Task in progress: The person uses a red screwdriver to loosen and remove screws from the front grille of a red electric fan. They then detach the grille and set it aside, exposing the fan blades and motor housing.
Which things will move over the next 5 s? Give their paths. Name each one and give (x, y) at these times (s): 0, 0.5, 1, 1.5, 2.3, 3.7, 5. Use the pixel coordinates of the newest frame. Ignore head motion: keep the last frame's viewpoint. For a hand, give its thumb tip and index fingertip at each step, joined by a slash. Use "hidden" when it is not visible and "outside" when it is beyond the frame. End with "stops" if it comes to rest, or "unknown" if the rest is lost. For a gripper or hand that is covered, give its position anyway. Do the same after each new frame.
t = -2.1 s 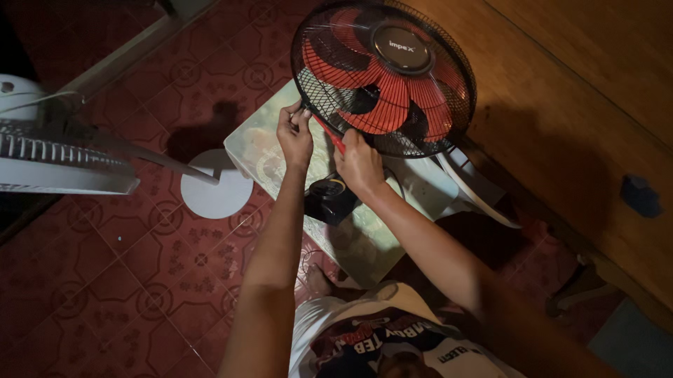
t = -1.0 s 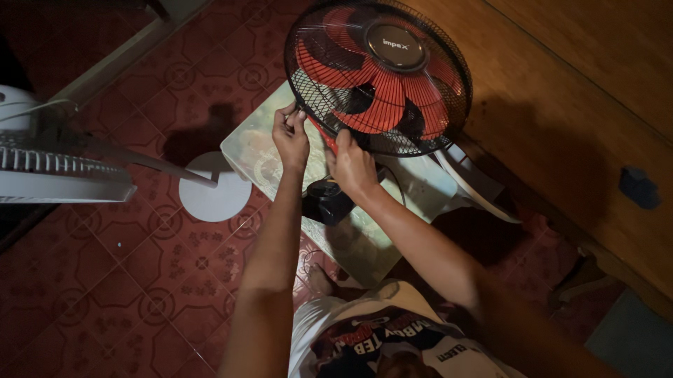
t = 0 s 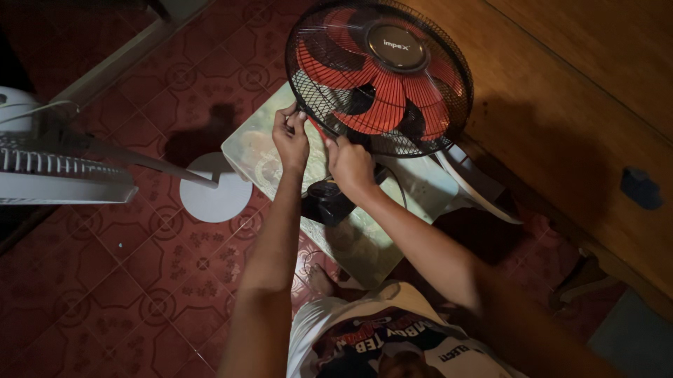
right hand: (330, 141)/(338, 150) (332, 147)/(342, 145) (330, 156)/(343, 144) (333, 140)/(348, 141) (329, 157)/(343, 143) (331, 149)/(353, 142) (343, 147)/(348, 137)

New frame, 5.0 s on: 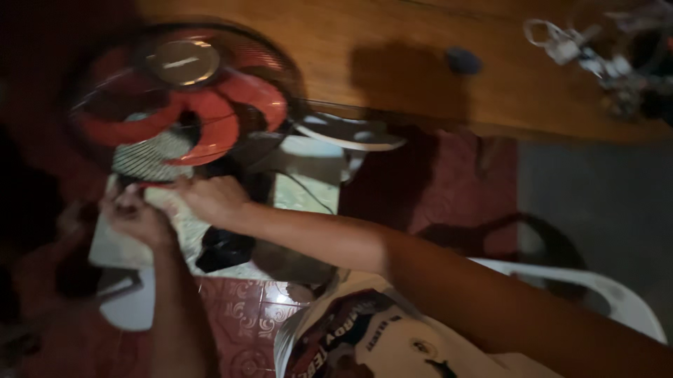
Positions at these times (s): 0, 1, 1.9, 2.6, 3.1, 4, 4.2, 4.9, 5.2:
red screwdriver: (163, 186) (185, 185) (174, 185) (190, 181) (180, 178) (186, 188) (182, 182) (202, 186) (187, 182)
left hand: (128, 190)/(121, 186) (133, 184)/(126, 184) (134, 195)/(128, 186) (150, 173)/(141, 170) (154, 169)/(148, 162) stops
right hand: (191, 196)/(190, 183) (204, 198)/(198, 170) (190, 185)/(183, 175) (204, 184)/(205, 176) (189, 184)/(205, 182) (186, 194)/(192, 182) (199, 187)/(201, 182) (192, 180)/(200, 188) (201, 192)/(200, 181)

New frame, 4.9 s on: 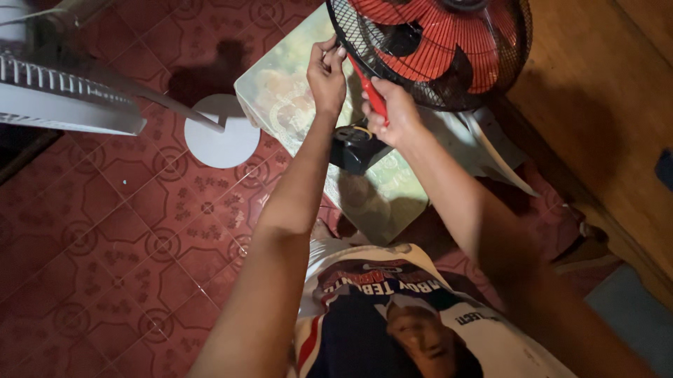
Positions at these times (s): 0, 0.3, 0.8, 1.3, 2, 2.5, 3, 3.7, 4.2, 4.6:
right hand: (372, 82)/(369, 94) (371, 98)/(381, 88) (384, 75)/(383, 93) (377, 100)/(383, 83) (378, 89)/(374, 96) (383, 102)/(387, 92) (382, 91)/(364, 103) (375, 96)/(387, 98) (377, 94)/(376, 107) (379, 98)/(388, 89)

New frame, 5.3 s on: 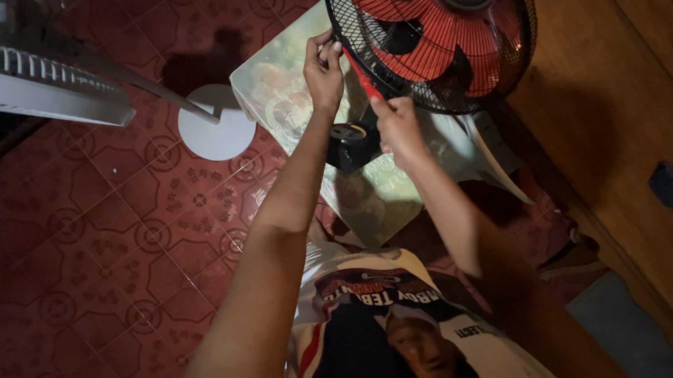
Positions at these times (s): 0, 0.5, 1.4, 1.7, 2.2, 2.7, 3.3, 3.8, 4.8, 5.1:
right hand: (378, 91)/(389, 111) (379, 97)/(379, 108) (382, 98)/(384, 106) (394, 87)/(378, 110) (380, 102)/(388, 107) (386, 93)/(384, 108) (393, 89)/(380, 114) (389, 103)/(400, 105) (392, 98)/(377, 117) (376, 108)/(393, 106)

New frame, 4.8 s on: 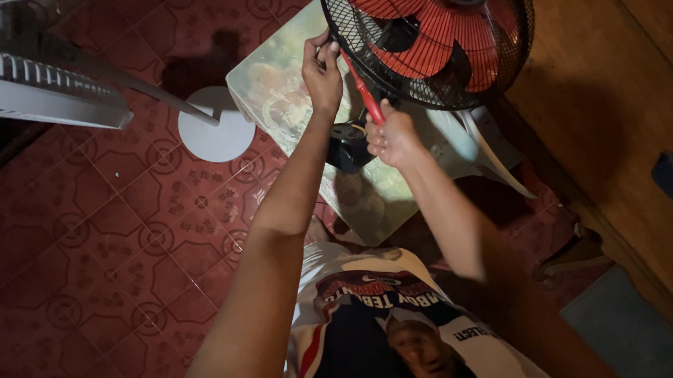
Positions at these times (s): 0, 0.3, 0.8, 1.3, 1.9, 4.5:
red screwdriver: (366, 93) (370, 92) (365, 95) (367, 81) (360, 80) (366, 99)
right hand: (387, 98)/(373, 117) (372, 109)/(388, 106) (384, 97)/(372, 122) (371, 100)/(386, 98) (375, 91)/(366, 110) (360, 105)/(375, 110)

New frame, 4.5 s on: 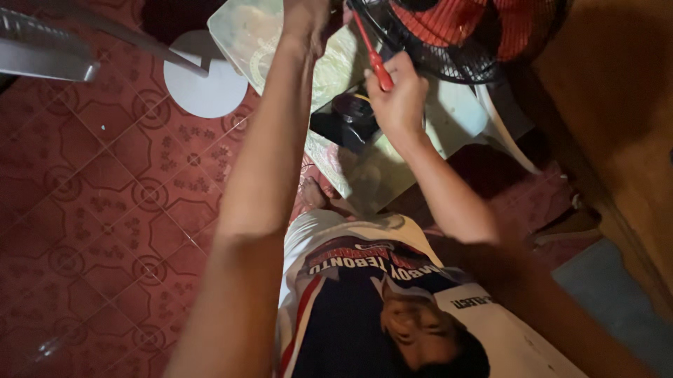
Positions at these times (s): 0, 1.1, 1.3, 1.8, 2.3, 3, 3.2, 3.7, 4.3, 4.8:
red screwdriver: (375, 59) (350, 64) (350, 56) (353, 34) (336, 35) (337, 45) (362, 54) (370, 40) (371, 25) (376, 31)
left hand: outside (305, 16)/(317, 16) outside/(303, 1) outside outside outside/(324, 4) outside/(330, 11) outside/(333, 2) outside outside
right hand: (368, 66)/(385, 72) (351, 71)/(352, 73) (353, 71)/(357, 67) (364, 58)/(368, 48) (340, 50)/(345, 60) (344, 55)/(343, 77) (362, 67)/(376, 60) (374, 23)/(371, 62) (371, 38)/(386, 49) (375, 42)/(390, 42)

